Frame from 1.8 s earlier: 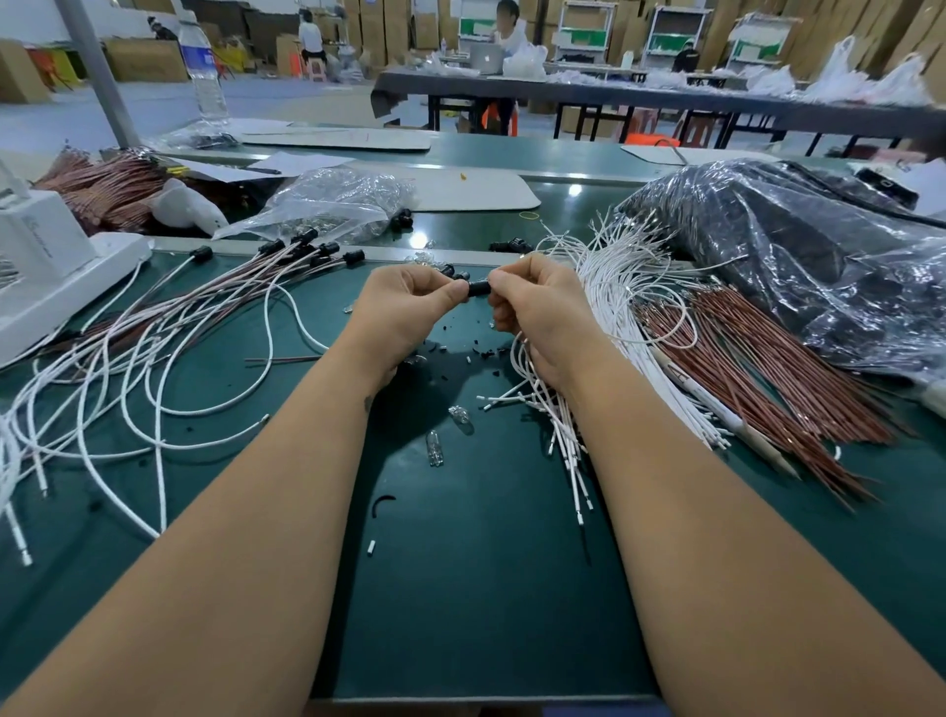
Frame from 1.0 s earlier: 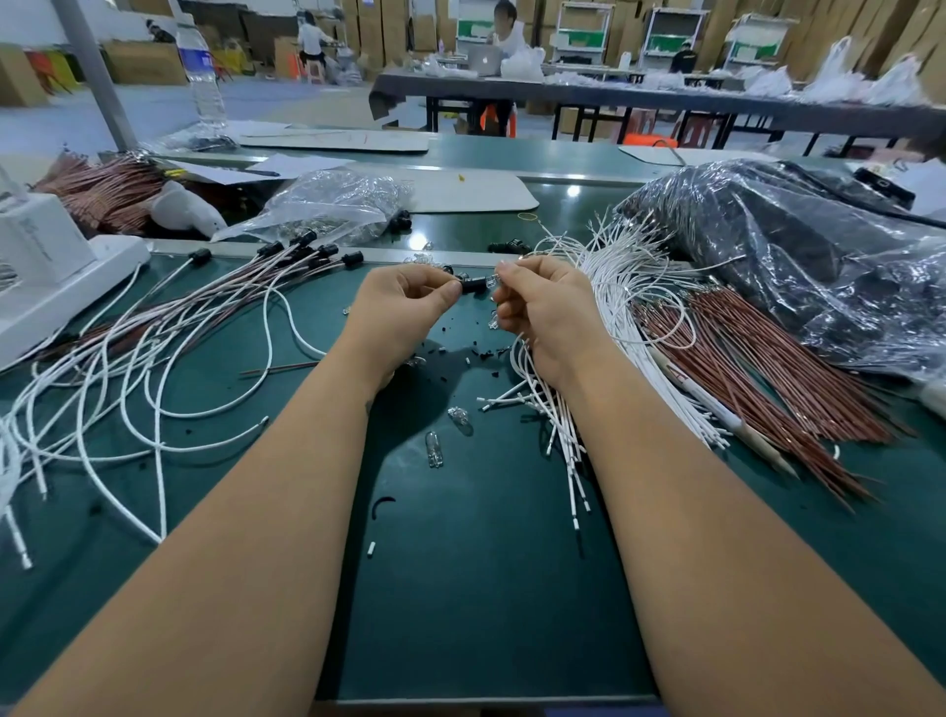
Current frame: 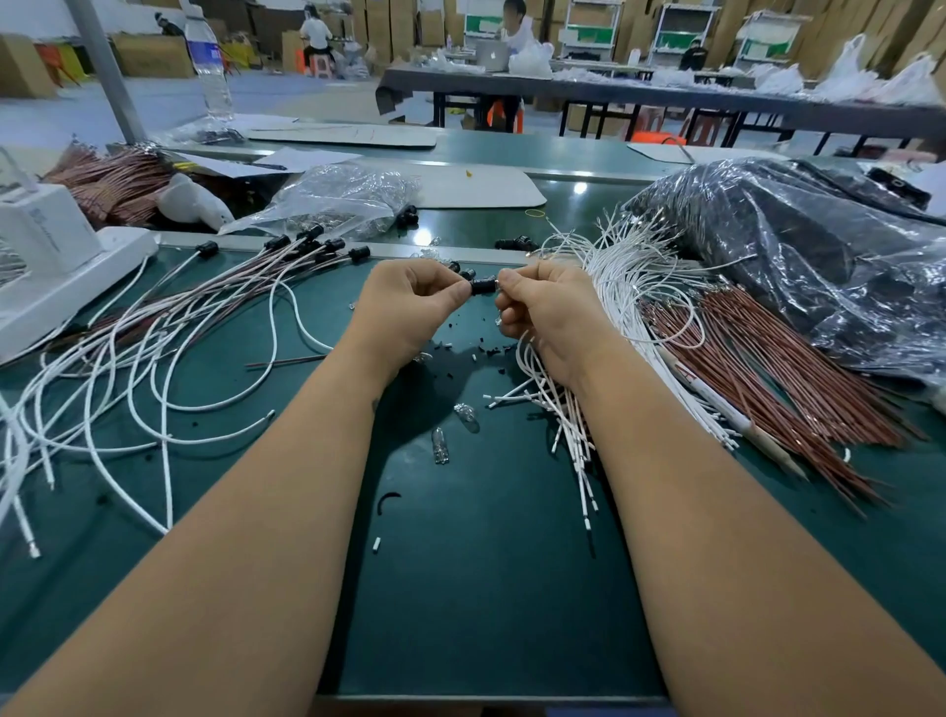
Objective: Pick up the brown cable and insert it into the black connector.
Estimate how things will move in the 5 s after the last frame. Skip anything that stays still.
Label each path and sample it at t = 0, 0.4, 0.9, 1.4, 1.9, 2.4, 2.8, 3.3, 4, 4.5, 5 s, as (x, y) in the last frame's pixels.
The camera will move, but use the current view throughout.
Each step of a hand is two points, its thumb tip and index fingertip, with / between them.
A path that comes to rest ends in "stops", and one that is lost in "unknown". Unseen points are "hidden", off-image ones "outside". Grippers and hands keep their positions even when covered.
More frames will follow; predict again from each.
black connector with brown and white cables: (482, 287) (481, 288) (477, 285) (481, 286) (453, 256) (432, 252) (453, 262) (472, 272) (480, 284) stops
small clear glass bulb: (498, 285) hidden hidden hidden hidden (516, 269) hidden hidden (498, 282) stops
left hand: (471, 285)/(472, 294) (470, 286)/(472, 292) (464, 283)/(467, 292) (468, 283)/(472, 295) (437, 264)/(445, 271) (437, 266)/(442, 264) (446, 276)/(462, 274) (459, 275)/(463, 279) (469, 284)/(474, 287) stops
right hand: (499, 274)/(500, 284) (497, 282)/(505, 289) (492, 278)/(495, 290) (495, 272)/(499, 284) (544, 270)/(538, 266) (524, 265)/(519, 253) (515, 275)/(507, 259) (514, 258)/(514, 254) (501, 269)/(504, 275) (501, 271)/(505, 277) (495, 274)/(495, 283)

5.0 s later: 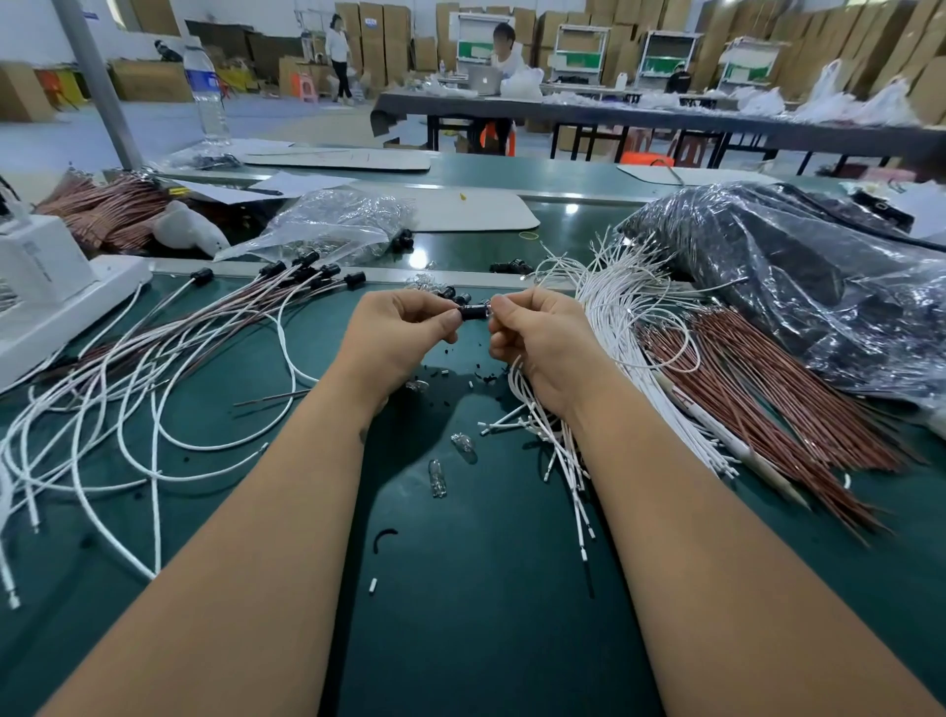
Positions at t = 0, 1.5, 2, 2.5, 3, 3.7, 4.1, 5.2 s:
left hand: (461, 313)/(465, 311) (462, 317)/(459, 326) (482, 325)/(491, 318) (472, 322)/(478, 314) (472, 321)/(480, 327) (473, 323)/(484, 327) (478, 321)/(483, 338) (452, 308)/(466, 323)
right hand: (492, 301)/(492, 310) (488, 305)/(497, 315) (490, 300)/(494, 305) (495, 302)/(497, 305) (485, 300)/(491, 314) (483, 307)/(490, 315) (486, 302)/(496, 318) (500, 293)/(498, 293)

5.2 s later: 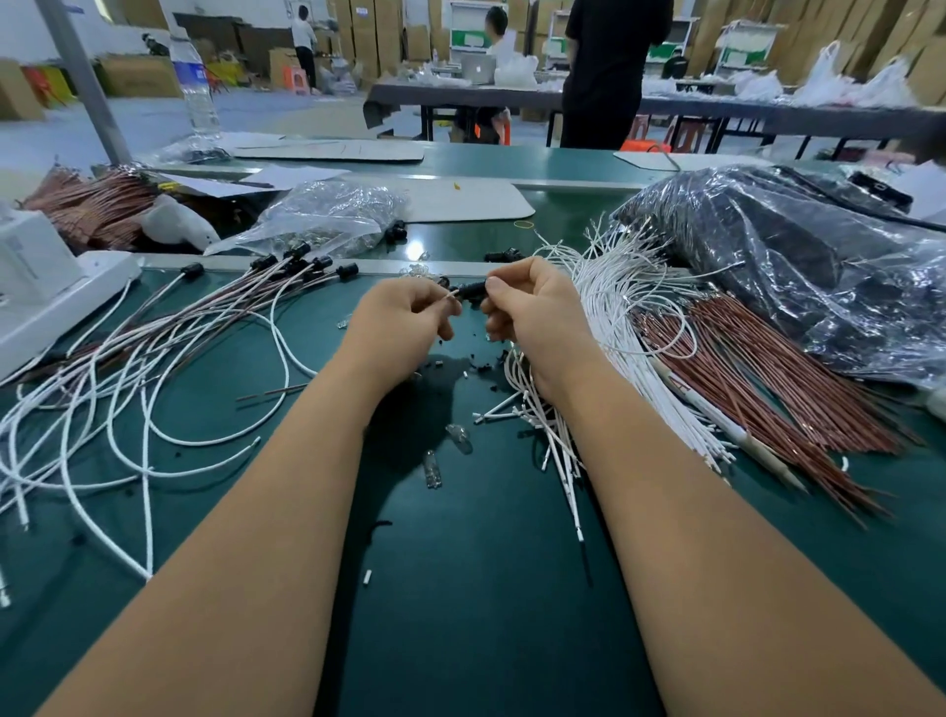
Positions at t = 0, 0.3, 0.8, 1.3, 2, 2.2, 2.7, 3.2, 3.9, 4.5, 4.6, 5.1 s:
black connector with brown and white cables: (473, 291) (425, 264) (407, 257) (450, 261) (377, 238) (365, 243) (403, 259) (440, 267) (478, 297) (477, 298) (478, 300) (480, 308)
small clear glass bulb: hidden (494, 284) (480, 287) (466, 291) hidden hidden hidden hidden hidden hidden hidden hidden
small clear glass bulb: (457, 433) (457, 433) (457, 433) (457, 433) (457, 433) (457, 433) (448, 424) (473, 281) (496, 288) (497, 292) (496, 293) (499, 301)
left hand: (444, 298)/(458, 313) (403, 271)/(420, 277) (393, 279)/(409, 270) (456, 293)/(460, 289) (377, 268)/(396, 264) (363, 268)/(381, 265) (391, 282)/(412, 283) (428, 278)/(441, 297) (464, 303)/(471, 310) (465, 304)/(471, 314) (466, 304)/(473, 314) (466, 309)/(476, 320)
right hand: (493, 282)/(490, 281) (499, 285)/(497, 274) (509, 329)/(484, 323) (473, 303)/(463, 292) (492, 297)/(487, 302) (491, 297)/(489, 310) (446, 430)/(461, 416) (461, 298)/(480, 282) (495, 281)/(501, 282) stops

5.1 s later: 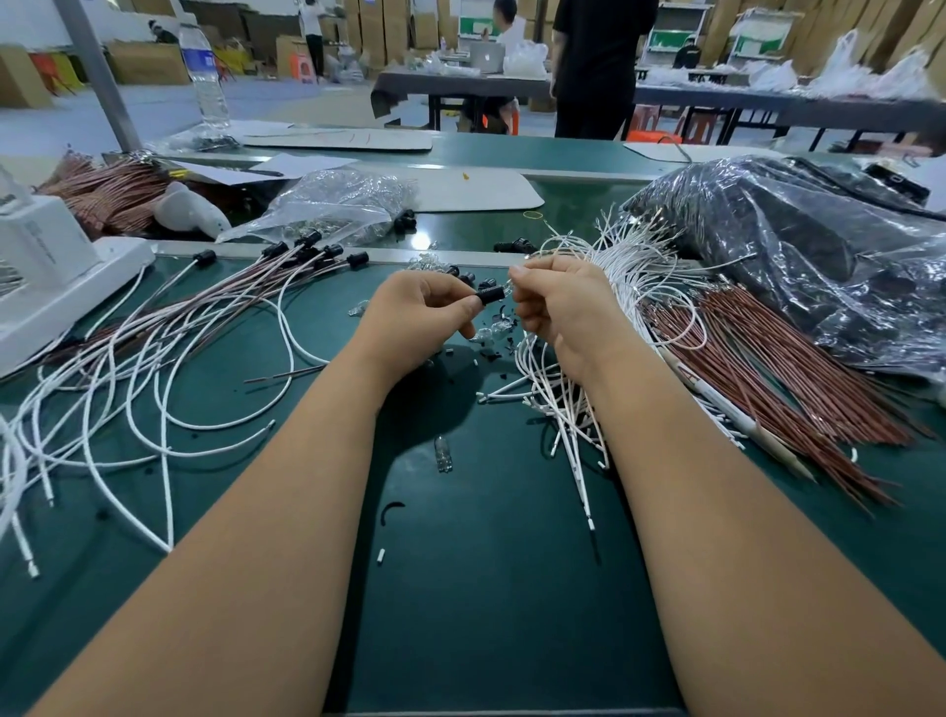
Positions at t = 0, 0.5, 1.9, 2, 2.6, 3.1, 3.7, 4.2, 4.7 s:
black connector with brown and white cables: (491, 296) (490, 299) (484, 291) (486, 285) (485, 288) (481, 284) (486, 271) (490, 276) (552, 256)
left hand: (477, 297)/(486, 308) (473, 303)/(482, 319) (470, 293)/(475, 309) (469, 285)/(474, 303) (473, 287)/(474, 303) (470, 280)/(475, 296) (471, 277)/(476, 292) (476, 275)/(479, 292) (440, 294)/(440, 318)
right hand: (509, 273)/(516, 276) (503, 277)/(512, 277) (500, 276)/(502, 288) (501, 270)/(497, 283) (499, 267)/(502, 280) (492, 264)/(501, 284) (497, 260)/(498, 269) (500, 262)/(496, 266) (574, 256)/(566, 252)

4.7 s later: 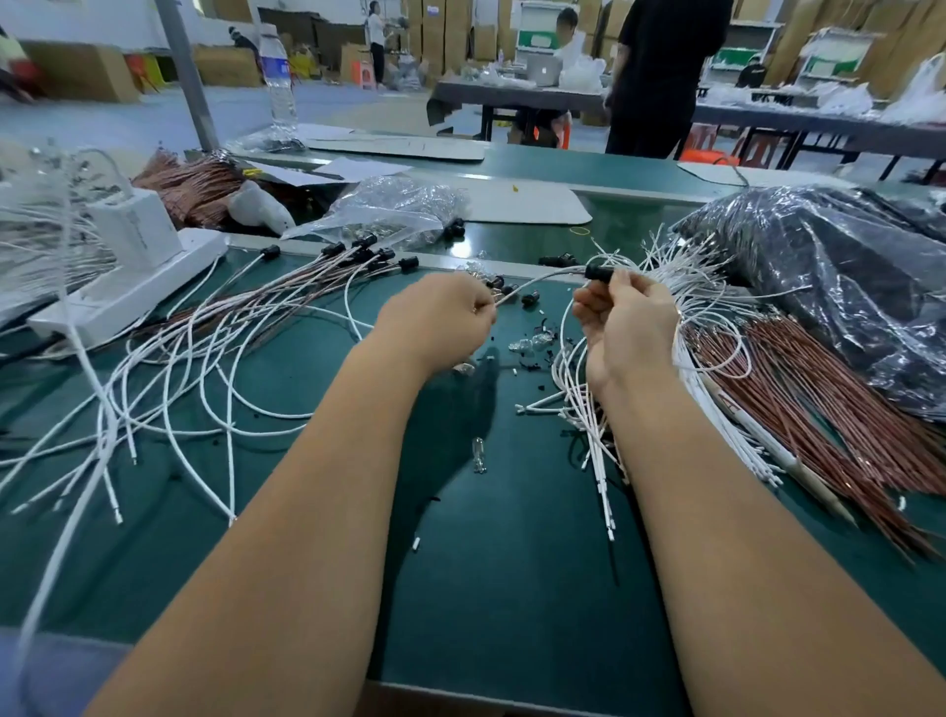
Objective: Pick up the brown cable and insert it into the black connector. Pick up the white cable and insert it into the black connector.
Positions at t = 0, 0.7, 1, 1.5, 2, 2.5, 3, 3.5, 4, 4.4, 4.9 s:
black connector with brown and white cables: (597, 273) (445, 274) (383, 275) stops
white cable: hidden hidden hidden (582, 288) (567, 300) (588, 306) (598, 295) (608, 311) (561, 154) (550, 163) (545, 167)
left hand: (484, 302)/(482, 325) (245, 191)/(259, 196) (273, 289)/(282, 281) (533, 309)/(556, 304) (498, 300)/(532, 294) (566, 286)/(592, 295) (589, 323)/(592, 335) (602, 328)/(599, 341) (488, 221)/(501, 229) (480, 224)/(495, 235) (474, 223)/(488, 232)
right hand: (619, 275)/(612, 271) (565, 277)/(560, 272) (566, 278)/(559, 273) (624, 309)/(645, 331) (581, 347)/(585, 344) (624, 268)/(645, 263) (654, 251)/(677, 247) (630, 254)/(600, 271) (573, 250)/(537, 205) (539, 259)/(555, 256) (514, 269)/(527, 267)

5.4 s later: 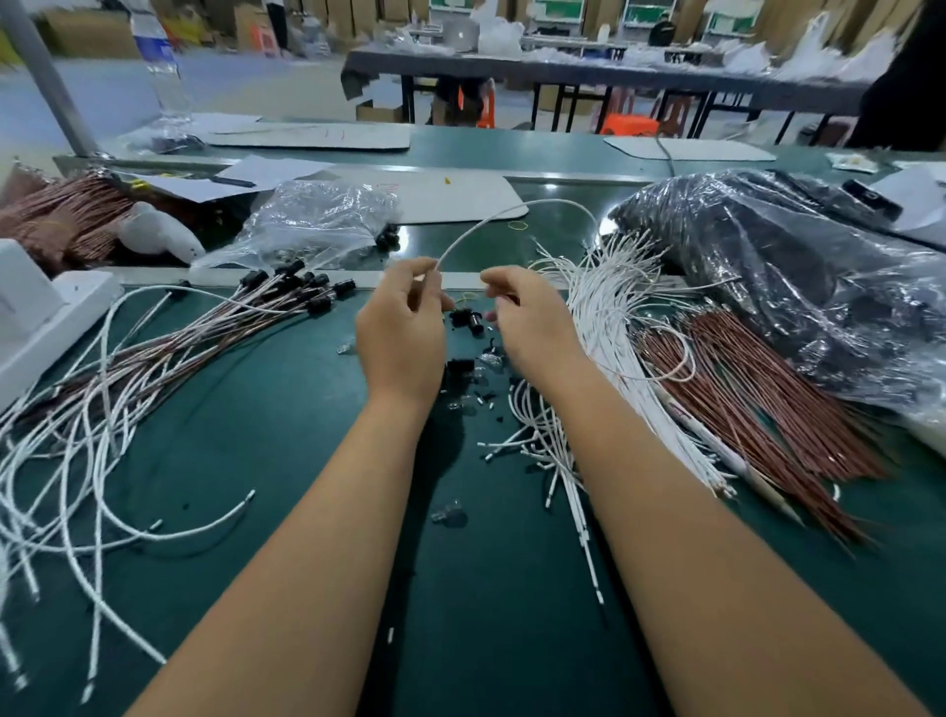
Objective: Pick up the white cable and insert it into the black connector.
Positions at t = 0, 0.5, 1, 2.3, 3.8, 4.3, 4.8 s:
white cable: (510, 208) (515, 232) (529, 238) (568, 267) (473, 305) (517, 296) (503, 298)
black connector: hidden (486, 330) (504, 337) (455, 302) (499, 307) (491, 303) (488, 303)
left hand: (432, 271)/(438, 269) (482, 302)/(496, 309) (490, 347)/(501, 338) (460, 325)/(461, 294) (421, 292)/(421, 322) (472, 303)/(482, 268) (472, 303)/(482, 291)
right hand: (498, 295)/(482, 272) (481, 307)/(485, 301) (503, 302)/(504, 317) (527, 278)/(534, 276) (502, 296)/(501, 308) (494, 297)/(494, 294) (491, 299)/(499, 296)

